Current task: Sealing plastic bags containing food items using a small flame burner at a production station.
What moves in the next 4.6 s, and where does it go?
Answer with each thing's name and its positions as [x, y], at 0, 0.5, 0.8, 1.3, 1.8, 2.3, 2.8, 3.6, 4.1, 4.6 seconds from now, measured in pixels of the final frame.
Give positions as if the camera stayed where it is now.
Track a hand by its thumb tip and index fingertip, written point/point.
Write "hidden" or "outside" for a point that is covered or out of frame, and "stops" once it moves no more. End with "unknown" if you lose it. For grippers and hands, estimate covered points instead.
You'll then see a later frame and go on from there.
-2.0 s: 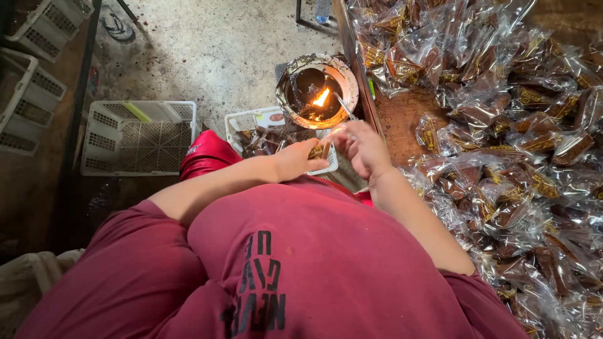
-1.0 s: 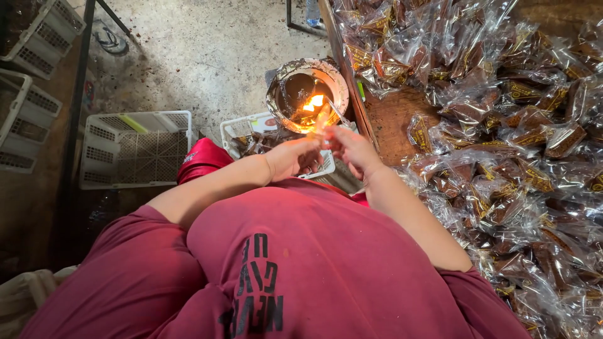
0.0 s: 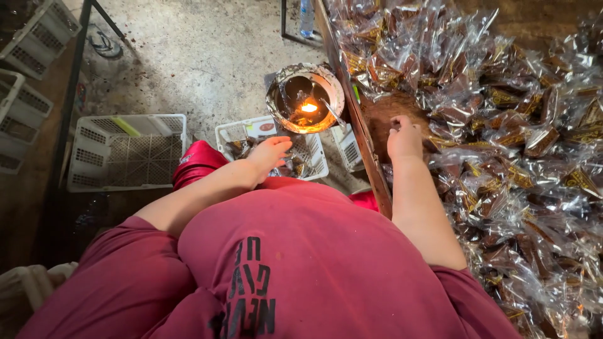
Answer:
clear bag of brown cake: [415, 134] [308, 147] [304, 151] [311, 155] [306, 139] [315, 144] [310, 156] hidden hidden hidden
clear bag of brown cake: hidden hidden hidden hidden hidden hidden hidden [311, 142] [310, 155] [298, 135]
left hand: [291, 143]/[288, 140] [307, 156]/[302, 134] [303, 145]/[299, 143] [314, 172]/[311, 154] [310, 149]/[308, 151] [319, 155]/[317, 157] [313, 149]/[311, 137] [305, 142]/[301, 130] [315, 175]/[312, 148] [305, 140]/[304, 142]
right hand: [390, 132]/[390, 123] [312, 158]/[336, 112] [313, 147]/[318, 138] [334, 129]/[335, 135] [361, 117]/[351, 117] [326, 135]/[324, 134] [314, 141]/[317, 153] [326, 144]/[327, 135] [322, 137]/[322, 143] [341, 119]/[337, 121]

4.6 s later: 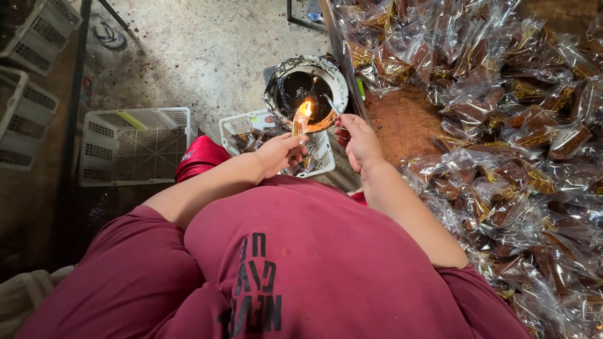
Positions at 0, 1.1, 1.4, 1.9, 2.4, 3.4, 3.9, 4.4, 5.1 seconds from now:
clear bag of brown cake: [468, 111] [459, 97] [430, 88] [300, 147] [303, 149] [299, 130] [302, 139] [278, 158] hidden
left hand: [305, 138]/[305, 139] [292, 148]/[282, 142] [296, 142]/[297, 135] [305, 154]/[298, 130] [310, 156]/[304, 143] [303, 134]/[304, 141] [303, 143]/[292, 116] [281, 144]/[277, 140] [216, 179]/[189, 162]
right hand: [344, 115]/[340, 117] [440, 105]/[472, 85] [442, 78]/[452, 81] [322, 141]/[341, 104] [317, 137]/[321, 146] [346, 116]/[340, 114] [316, 138]/[316, 141] [327, 124]/[325, 135] [539, 107]/[569, 124]

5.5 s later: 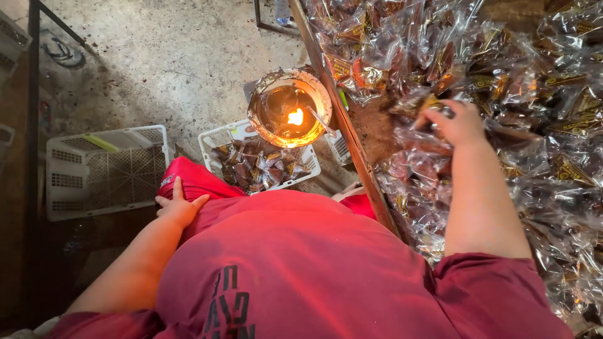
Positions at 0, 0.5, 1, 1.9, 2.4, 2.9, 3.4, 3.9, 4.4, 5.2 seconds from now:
clear bag of brown cake: hidden [465, 88] [372, 121] [294, 171] [292, 163] [293, 152] [291, 142] [306, 153] [289, 169] hidden
clear bag of brown cake with gold label: [431, 108] [399, 105] [399, 105] [399, 105] [399, 105] [399, 105] [399, 105] [399, 105] [399, 105] hidden
left hand: [208, 195]/[174, 177] [206, 192]/[175, 177] [261, 157]/[260, 139] [292, 159]/[286, 162] [283, 160]/[276, 156] [303, 172]/[291, 158] [296, 141]/[295, 147] [304, 153]/[305, 156] [290, 154]/[277, 145] [284, 151]/[290, 148]
right hand: [423, 109]/[440, 101] [448, 93]/[486, 72] [386, 96]/[380, 130] [306, 149]/[302, 134] [301, 157]/[307, 156] [334, 125]/[333, 130] [340, 119]/[335, 118] [310, 140]/[309, 140] [328, 131]/[331, 133] [391, 114]/[389, 116]

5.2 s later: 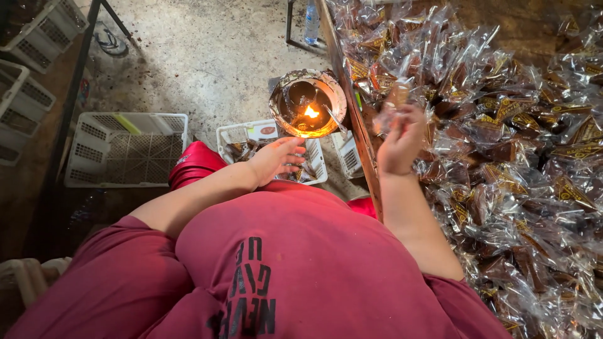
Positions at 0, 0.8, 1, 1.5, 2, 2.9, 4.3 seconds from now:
clear bag of brown cake: [389, 113] [305, 163] [298, 157] [308, 151] [303, 137] [308, 165] hidden
left hand: [297, 140]/[302, 141] [303, 156]/[301, 153] [295, 145]/[294, 145] [313, 169]/[308, 156] [308, 141]/[307, 147] [314, 157]/[313, 148] [304, 148]/[303, 145]
right hand: [399, 115]/[397, 116] [331, 135]/[327, 128] [308, 158]/[312, 152] [351, 124]/[346, 127] [351, 121]/[345, 122] [321, 144]/[329, 146] [323, 144]/[337, 117]

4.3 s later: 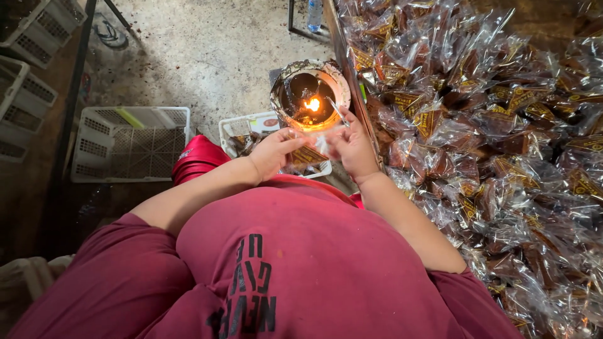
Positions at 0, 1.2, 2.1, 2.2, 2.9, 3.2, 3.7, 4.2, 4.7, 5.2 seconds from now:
clear bag of brown cake: [394, 123] [394, 123] [392, 126] [398, 120] [311, 150] [304, 149] [311, 145] [303, 129] [323, 144] [299, 160]
left hand: [308, 142]/[308, 138] [318, 143]/[318, 147] [300, 140]/[286, 135] [302, 142]/[284, 133] [309, 147]/[308, 137] [299, 137]/[298, 135] [319, 163]/[313, 147] [306, 132]/[310, 141] [318, 152]/[316, 143] [301, 146]/[300, 144]
right hand: [328, 137]/[343, 109] [330, 129]/[327, 128] [383, 127]/[387, 123] [389, 115]/[393, 116] [329, 132]/[335, 112] [315, 139]/[317, 141] [351, 117]/[346, 115] [353, 116]/[348, 113] [339, 122]/[338, 129] [372, 108]/[374, 107]

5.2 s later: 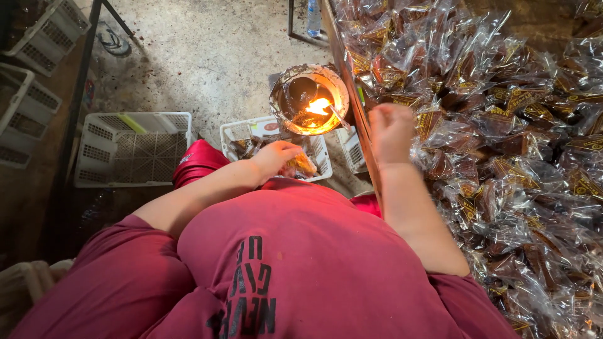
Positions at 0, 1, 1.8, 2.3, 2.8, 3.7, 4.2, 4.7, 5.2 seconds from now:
clear bag of brown cake: hidden [307, 157] [305, 138] [320, 144] [301, 164] hidden hidden hidden hidden
clear bag of brown cake: hidden hidden hidden hidden hidden [450, 118] [304, 148] [303, 151] [307, 147]
left hand: [301, 150]/[300, 147] [303, 149]/[301, 145] [313, 143]/[311, 148] [322, 160]/[320, 159] [304, 148]/[299, 144] [300, 154]/[299, 145] [306, 163]/[299, 141] [297, 145]/[292, 143] [314, 152]/[314, 154]
right hand: [371, 111]/[373, 110] [340, 129]/[338, 115] [351, 119]/[349, 119] [322, 133]/[322, 135] [345, 124]/[350, 119] [446, 105]/[456, 109] [318, 149]/[335, 115] [323, 136]/[323, 142] [347, 123]/[342, 124]

